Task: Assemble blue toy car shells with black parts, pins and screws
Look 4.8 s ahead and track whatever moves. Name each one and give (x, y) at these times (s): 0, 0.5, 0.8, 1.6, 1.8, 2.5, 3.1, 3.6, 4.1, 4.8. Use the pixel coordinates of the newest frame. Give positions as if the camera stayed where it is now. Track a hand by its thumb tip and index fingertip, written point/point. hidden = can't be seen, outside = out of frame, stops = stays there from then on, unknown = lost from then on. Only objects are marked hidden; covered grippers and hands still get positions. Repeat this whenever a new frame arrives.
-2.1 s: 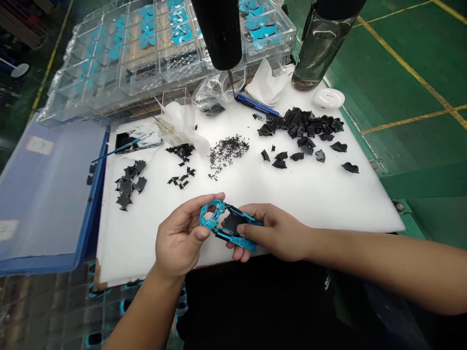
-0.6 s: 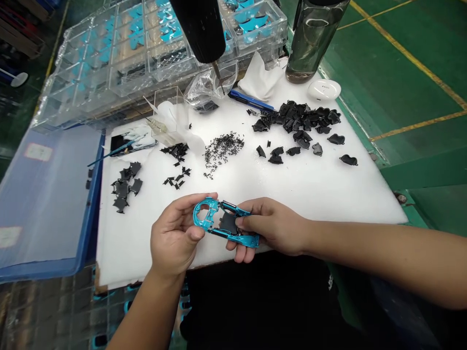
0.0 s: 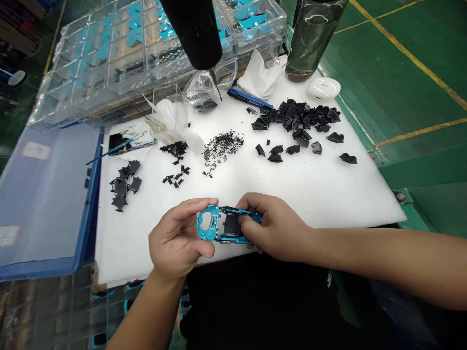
blue toy car shell: (228, 225) (228, 226) (224, 224) (231, 219) (230, 224) (229, 229) (229, 230) (230, 226) (228, 214) (238, 225)
left hand: (213, 253)/(203, 205) (216, 257)/(204, 208) (204, 239)/(198, 203) (204, 222)/(200, 211) (203, 225)/(203, 211) (204, 224)/(208, 209) (203, 220)/(210, 208) (205, 225)/(209, 209) (207, 235)/(199, 193) (209, 208)/(212, 212)
right hand: (241, 224)/(236, 221) (242, 224)/(238, 224) (237, 230)/(231, 226) (253, 214)/(239, 209) (252, 214)/(237, 212) (247, 221)/(234, 221) (247, 222)/(235, 223) (256, 219)/(237, 214) (230, 216)/(234, 208) (244, 242)/(232, 256)

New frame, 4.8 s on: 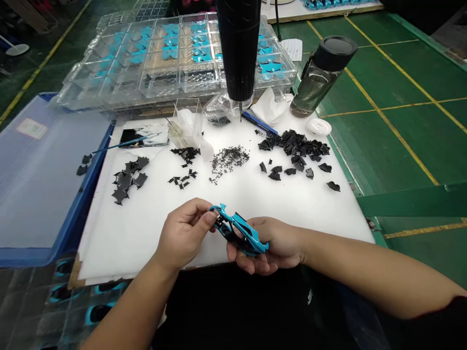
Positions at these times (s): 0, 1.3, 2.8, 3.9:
blue toy car shell: (239, 230) (243, 235) (240, 219) (232, 243)
left hand: (216, 212)/(216, 216) (217, 211)/(213, 227) (182, 203)/(193, 195) (281, 179)/(273, 163)
right hand: (243, 246)/(232, 258) (256, 251)/(238, 274) (244, 198)/(227, 211) (222, 218)/(220, 244)

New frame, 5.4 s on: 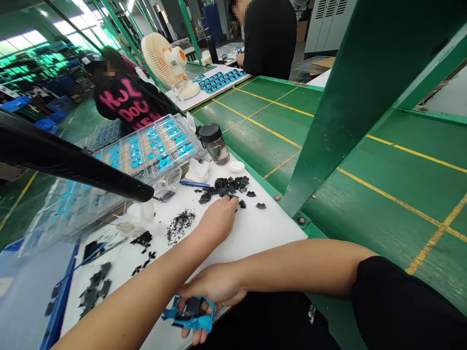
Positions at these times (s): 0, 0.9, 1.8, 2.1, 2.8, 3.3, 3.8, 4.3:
blue toy car shell: (190, 312) (184, 304) (185, 278) (181, 280) (180, 281) (185, 279) (196, 279) (194, 279)
curved black plastic part: hidden (110, 319) (158, 295) (160, 292) (175, 260) (176, 256) hidden hidden
left hand: (229, 213)/(235, 213) (106, 326)/(107, 323) (158, 297)/(163, 284) (156, 298)/(160, 291) (174, 262)/(177, 259) (167, 264)/(172, 254) (146, 259)/(150, 252) (155, 230)/(147, 226)
right hand: (177, 295)/(178, 321) (174, 282)/(176, 307) (185, 257)/(175, 274) (178, 263)/(175, 267) (178, 262)/(171, 270) (184, 258)/(173, 259) (179, 257)/(179, 259) (178, 256)/(181, 258)

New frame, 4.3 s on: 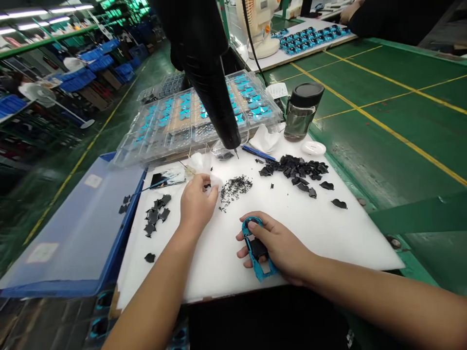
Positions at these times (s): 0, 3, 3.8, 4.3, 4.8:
small white glue bottle: (214, 182) (216, 226) (215, 228) (211, 231) (171, 225)
left hand: (217, 184)/(211, 178) (223, 236)/(213, 217) (225, 243)/(220, 222) (223, 243)/(211, 223) (172, 234)/(177, 221)

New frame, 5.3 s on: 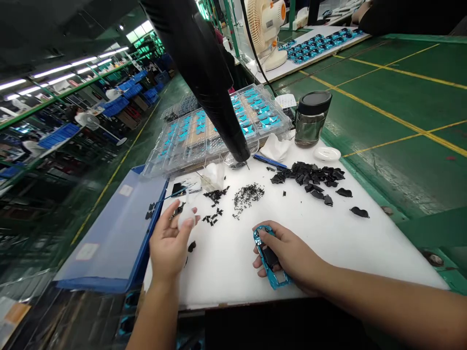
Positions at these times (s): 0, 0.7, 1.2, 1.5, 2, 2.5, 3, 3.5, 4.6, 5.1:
small white glue bottle: (186, 215) (222, 198) hidden hidden hidden hidden hidden hidden hidden hidden
thin applicator stick: hidden hidden (198, 167) (176, 189) (249, 222) (253, 223) (176, 176) (203, 173) (244, 224) (229, 218)
left hand: (191, 217)/(179, 204) (225, 204)/(216, 189) (197, 168)/(195, 174) (156, 186)/(159, 189) (238, 217)/(241, 216) (244, 219)/(245, 217) (163, 170)/(162, 169) (195, 172)/(194, 175) (234, 211)/(236, 215) (208, 200)/(207, 204)

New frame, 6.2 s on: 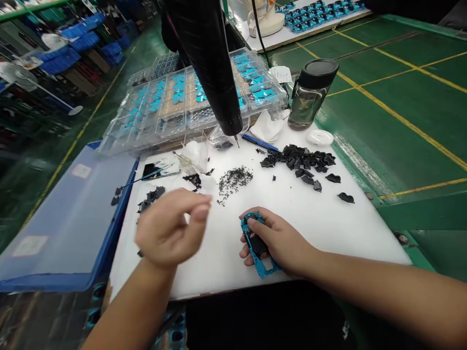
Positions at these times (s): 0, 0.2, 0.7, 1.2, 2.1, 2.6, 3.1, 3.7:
left hand: (201, 203)/(205, 202) (228, 205)/(234, 203) (234, 211)/(236, 210) (236, 213)/(238, 212) (238, 220)/(248, 214) (241, 226)/(256, 218) stops
right hand: (246, 217)/(243, 222) (244, 217)/(241, 222) (245, 217)/(243, 226) (244, 217)/(242, 225) (244, 231)/(242, 225) (246, 235)/(242, 227) stops

